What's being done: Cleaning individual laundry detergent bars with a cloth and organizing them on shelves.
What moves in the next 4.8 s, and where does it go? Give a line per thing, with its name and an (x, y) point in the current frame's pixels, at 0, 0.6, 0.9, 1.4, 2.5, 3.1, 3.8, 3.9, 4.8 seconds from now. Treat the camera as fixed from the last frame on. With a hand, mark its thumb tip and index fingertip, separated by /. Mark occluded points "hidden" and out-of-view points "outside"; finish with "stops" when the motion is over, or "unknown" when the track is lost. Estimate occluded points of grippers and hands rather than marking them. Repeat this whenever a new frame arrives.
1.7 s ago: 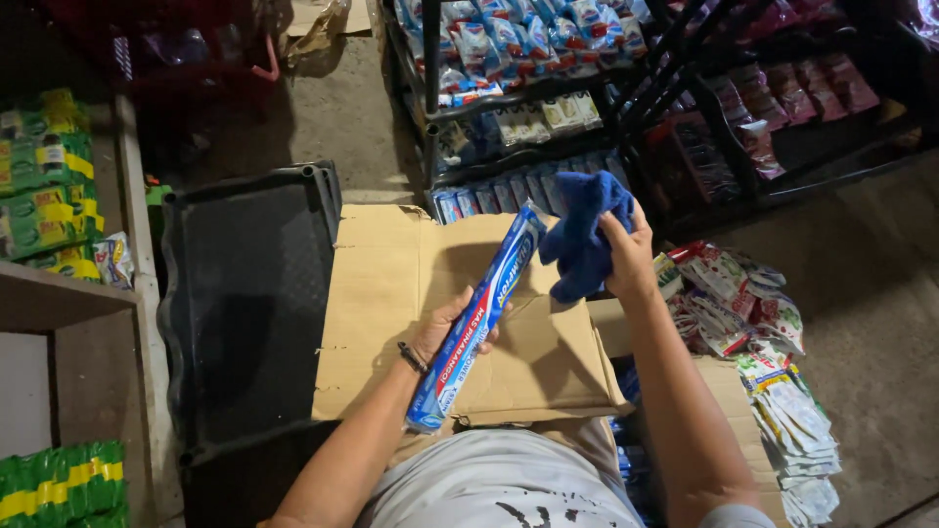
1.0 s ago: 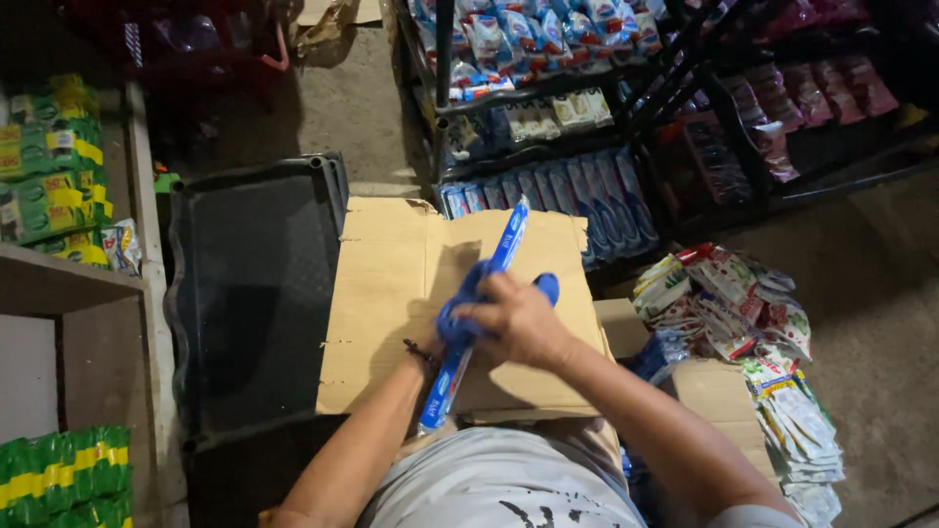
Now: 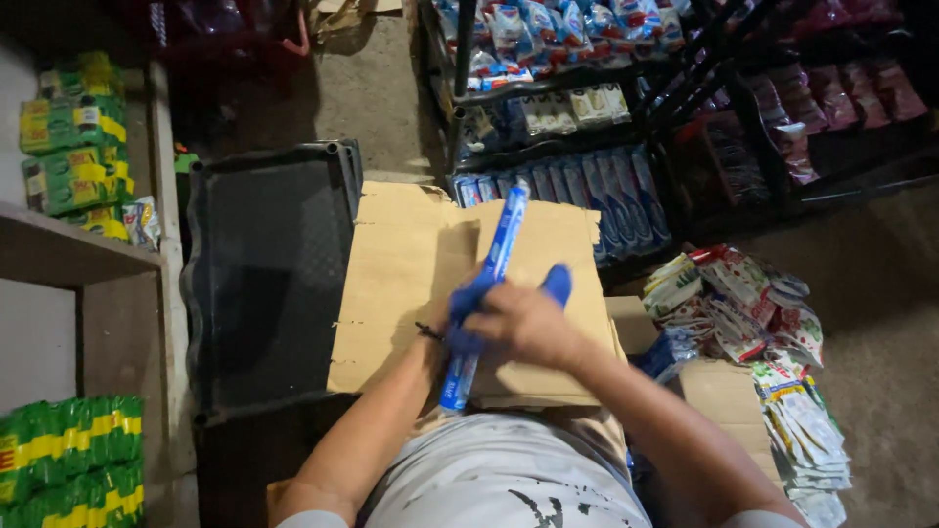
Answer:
blue Champion detergent bar: (487, 296) (471, 298) (468, 292) (455, 283) (461, 278) (463, 284) (463, 274) (471, 274) (484, 302)
blue cloth: (496, 308) (564, 242) (542, 251) (465, 363) (487, 349) (511, 269) (495, 327) (497, 286) (552, 193)
left hand: (491, 271)/(494, 255) (462, 256)/(481, 273) (464, 264)/(476, 267) (449, 253)/(472, 259) (440, 242)/(472, 248) (449, 257)/(466, 253) (433, 241)/(475, 244) (443, 251)/(474, 255) (481, 274)/(487, 274)
right hand: (474, 331)/(464, 318) (557, 231)/(557, 216) (538, 241)/(537, 225) (468, 399)/(447, 369) (468, 386)/(451, 360) (489, 284)/(481, 250) (474, 359)/(452, 338) (477, 313)/(455, 289) (549, 203)/(548, 170)

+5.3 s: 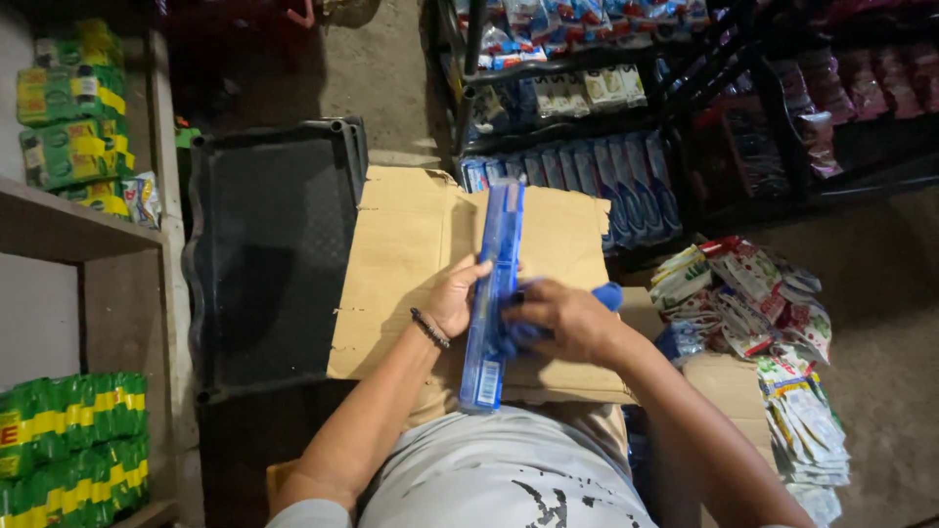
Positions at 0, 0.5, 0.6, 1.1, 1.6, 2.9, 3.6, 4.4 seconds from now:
blue Champion detergent bar: (493, 295) (498, 294) (500, 301) (491, 287) (490, 277) (470, 273) (466, 265) (480, 317)
blue cloth: (543, 315) (582, 214) (561, 214) (507, 268) (509, 255) (461, 356) (467, 344) (506, 300)
left hand: (494, 258)/(500, 251) (488, 248)/(519, 253) (490, 256)/(512, 259) (493, 263)/(501, 266) (483, 261)/(497, 259) (455, 235)/(484, 237) (445, 228)/(472, 224) (476, 289)/(493, 289)
right hand: (526, 338)/(510, 312) (600, 213)/(599, 176) (578, 215)/(575, 183) (501, 292)/(498, 261) (517, 276)/(492, 251) (448, 413)/(427, 380) (448, 370)/(430, 360) (495, 328)/(476, 301)

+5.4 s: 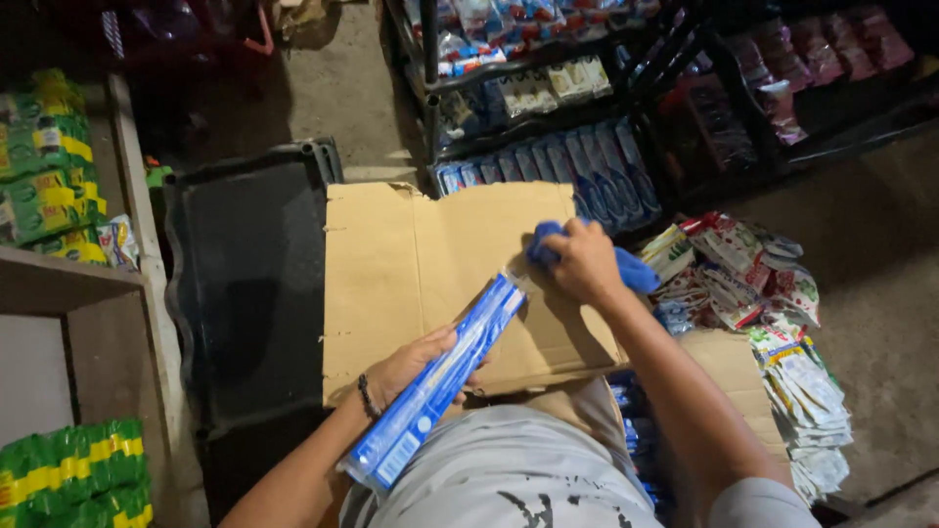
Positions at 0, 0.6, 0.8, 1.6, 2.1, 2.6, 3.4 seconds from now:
blue Champion detergent bar: (437, 381) (434, 382) (435, 379) (403, 342) (404, 327) (436, 261) (484, 263)
blue cloth: (584, 255) (587, 271) (621, 265) (527, 334) (525, 368) stops
flat brown cardboard sheet: (459, 292) (459, 292) (459, 292) (459, 292) (482, 294) (469, 315) (491, 316)
left hand: (459, 336)/(473, 321) (456, 332)/(471, 317) (454, 332)/(469, 317) (389, 305)/(411, 281) (381, 296)/(400, 270) (428, 240)/(442, 206) (492, 281)/(555, 233)
right hand: (546, 264)/(541, 247) (540, 295)/(531, 285) (562, 293)/(556, 283) (499, 355)/(483, 323) (587, 292)/(604, 272) (591, 307)/(594, 291) (587, 307)/(607, 237)

